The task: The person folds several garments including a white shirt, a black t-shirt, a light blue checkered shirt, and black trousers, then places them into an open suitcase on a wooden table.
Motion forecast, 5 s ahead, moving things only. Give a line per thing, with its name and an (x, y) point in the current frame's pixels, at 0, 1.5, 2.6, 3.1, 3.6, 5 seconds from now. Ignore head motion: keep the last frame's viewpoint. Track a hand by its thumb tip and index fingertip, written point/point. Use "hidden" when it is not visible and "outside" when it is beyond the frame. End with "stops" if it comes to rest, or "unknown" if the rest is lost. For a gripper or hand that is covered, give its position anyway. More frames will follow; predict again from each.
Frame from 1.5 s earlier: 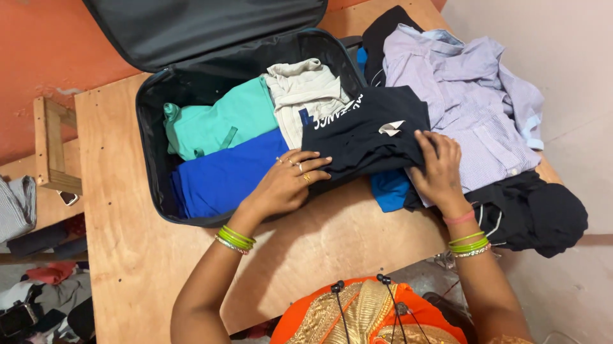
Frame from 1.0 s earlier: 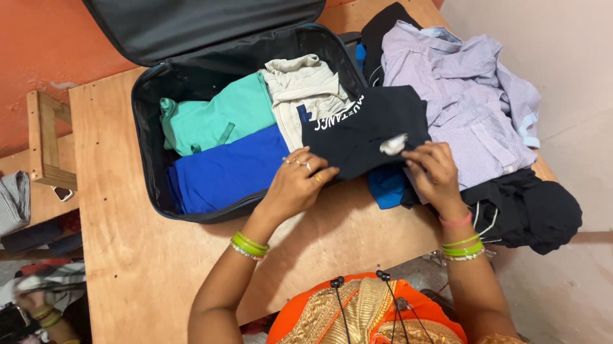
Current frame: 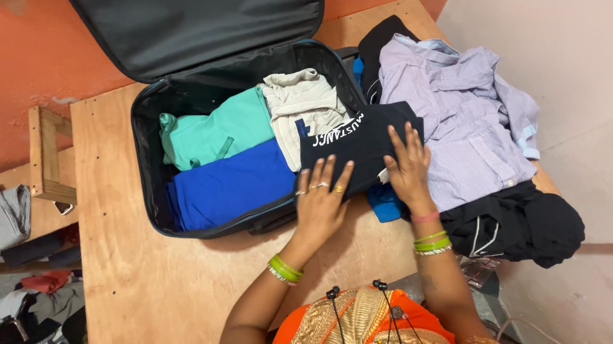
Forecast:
black t-shirt with white lettering: (360, 150) (374, 168) (361, 139) (361, 146) (361, 143) (309, 123)
left hand: (347, 199)/(350, 162) (278, 159)/(262, 148) (313, 91)/(326, 104) (324, 106)/(324, 111) (309, 89)/(322, 96) (248, 102)/(245, 76)
right hand: (383, 156)/(393, 127) (454, 155)/(487, 145) (336, 217)/(331, 202) (341, 222)/(347, 201) (375, 209)/(364, 216) (375, 148)/(381, 117)

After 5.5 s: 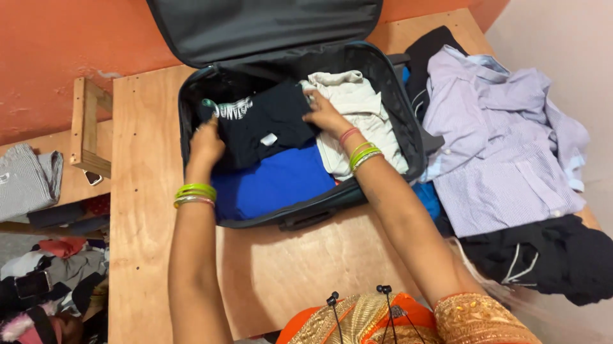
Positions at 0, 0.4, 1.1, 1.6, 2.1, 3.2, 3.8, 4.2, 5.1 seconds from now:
black t-shirt with white lettering: (261, 122) (251, 113) (257, 112) stops
light blue checkered shirt: (500, 141) (500, 141) (500, 141) (500, 141) (500, 141) (511, 136) (531, 97) (432, 120) (415, 132)
left hand: (214, 136)/(215, 110) (214, 139)/(203, 108) (256, 153)/(238, 128) (258, 154)/(239, 127) (258, 153)/(240, 125) (300, 158)/(302, 124) (353, 108)/(352, 91) (294, 87)/(326, 88) (341, 117)/(327, 124)
right hand: (303, 114)/(302, 86) (304, 116)/(301, 85) (288, 148)/(285, 116) (288, 148)/(284, 117) (287, 140)/(287, 116) (451, 79)/(454, 73) outside/(595, 27) (340, 137)/(333, 114) (390, 107)/(386, 101)

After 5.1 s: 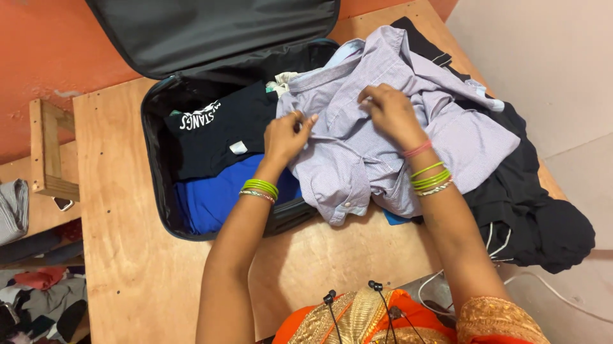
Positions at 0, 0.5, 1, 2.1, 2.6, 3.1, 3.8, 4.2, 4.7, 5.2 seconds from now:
light blue checkered shirt: (388, 129) (388, 126) (371, 130) (355, 127) (318, 156) (342, 113) (344, 140) (335, 143) (337, 147) (331, 145)
left hand: (315, 120)/(302, 129) (302, 123)/(302, 110) (237, 109)/(243, 112) (103, 154)/(95, 139) (102, 133)/(97, 120) outside (265, 196)/(260, 181) (296, 221)/(283, 224) (299, 228)/(288, 236) (390, 241)/(387, 214)
right hand: (362, 106)/(358, 100) (357, 123)/(356, 105) (416, 59)/(412, 59) unknown

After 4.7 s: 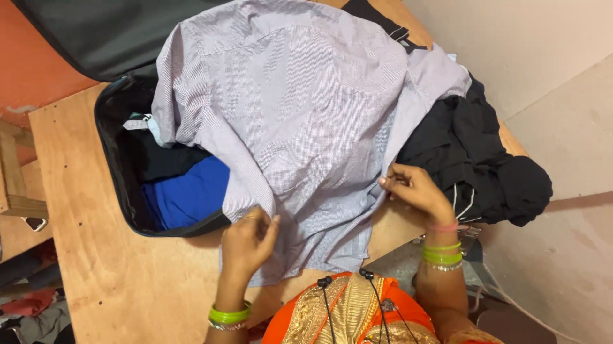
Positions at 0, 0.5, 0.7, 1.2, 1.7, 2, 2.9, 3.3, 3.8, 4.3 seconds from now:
light blue checkered shirt: (302, 129) (300, 128) (302, 128) (305, 128) (288, 127) (281, 128) (280, 134) (280, 134) (293, 139) (293, 135)
left hand: (273, 216)/(262, 225) (364, 217)/(359, 190) (379, 215)/(377, 175) (380, 214)/(381, 208) (369, 211)/(371, 209) (359, 212)/(358, 217) (288, 182)/(287, 165) (299, 117)/(288, 93) (311, 53)/(300, 37) (315, 51)/(307, 24)
right hand: (387, 177)/(391, 180) (450, 98)/(460, 91) (446, 98)/(457, 91) (473, 49)/(480, 41) (265, 73)/(269, 28) (263, 85)/(256, 70) (296, 90)/(287, 73) (333, 188)/(349, 162) (388, 229)/(388, 210) (335, 257)/(320, 236)

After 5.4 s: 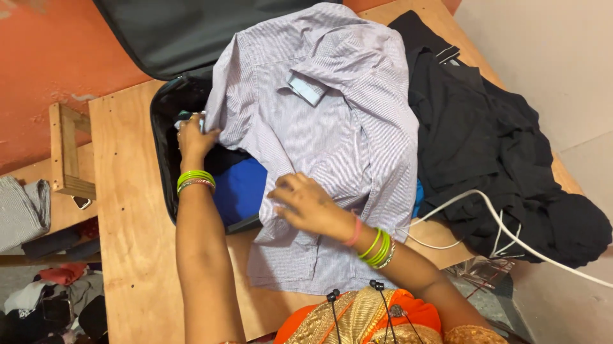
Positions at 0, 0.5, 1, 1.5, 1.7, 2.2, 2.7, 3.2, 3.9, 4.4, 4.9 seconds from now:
light blue checkered shirt: (324, 143) (331, 146) (334, 150) (335, 145) (336, 154) (339, 158) (345, 157) (344, 154) (349, 143) (347, 100) (344, 120)
left hand: (216, 129)/(197, 113) (222, 31)/(217, 31) (308, 169)/(285, 136) (311, 207)/(300, 188) (321, 223)/(309, 200) (314, 246)/(309, 242) (322, 234)/(320, 228) (291, 180)/(272, 171) (281, 131)/(286, 128) (250, 17)/(259, 2) (283, 79)/(274, 67)
right hand: (278, 208)/(273, 193) (244, 103)/(270, 46) outside (416, 18)/(407, 17) (424, 34)/(434, 34) (384, 134)/(387, 118) (396, 195)/(397, 189) (416, 157)/(403, 158) (420, 137)/(411, 133) (446, 27)/(445, 9) (410, 71)/(417, 54)

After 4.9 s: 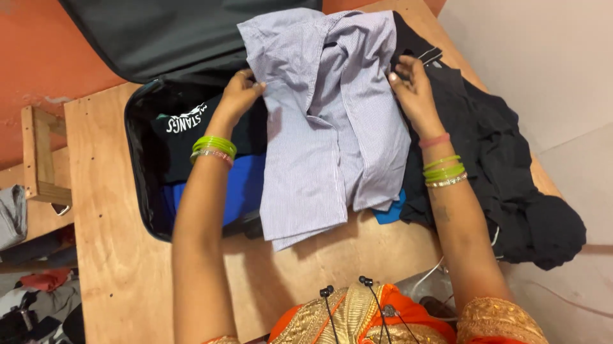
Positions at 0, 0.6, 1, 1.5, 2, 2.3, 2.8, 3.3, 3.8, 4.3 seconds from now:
light blue checkered shirt: (328, 124) (325, 127) (324, 127) (321, 126) (326, 131) (331, 135) (334, 152) (336, 155) (336, 149) (331, 150)
left hand: (265, 84)/(257, 72) (327, 216)/(342, 191) (320, 214)/(328, 193) (255, 233)/(246, 223) (276, 218)/(275, 210) (273, 218)/(276, 210) (283, 250)/(280, 231) (262, 254)/(253, 219) (277, 235)/(281, 221) (283, 247)/(301, 235)
right hand: (390, 78)/(397, 60) (353, 192)/(361, 163) (363, 203)/(353, 183) (390, 186)/(393, 170) (380, 189)/(375, 180) (398, 185)/(392, 171) (397, 216)/(397, 191) (417, 242)/(412, 201) (418, 225)/(399, 201) (411, 242)/(387, 233)

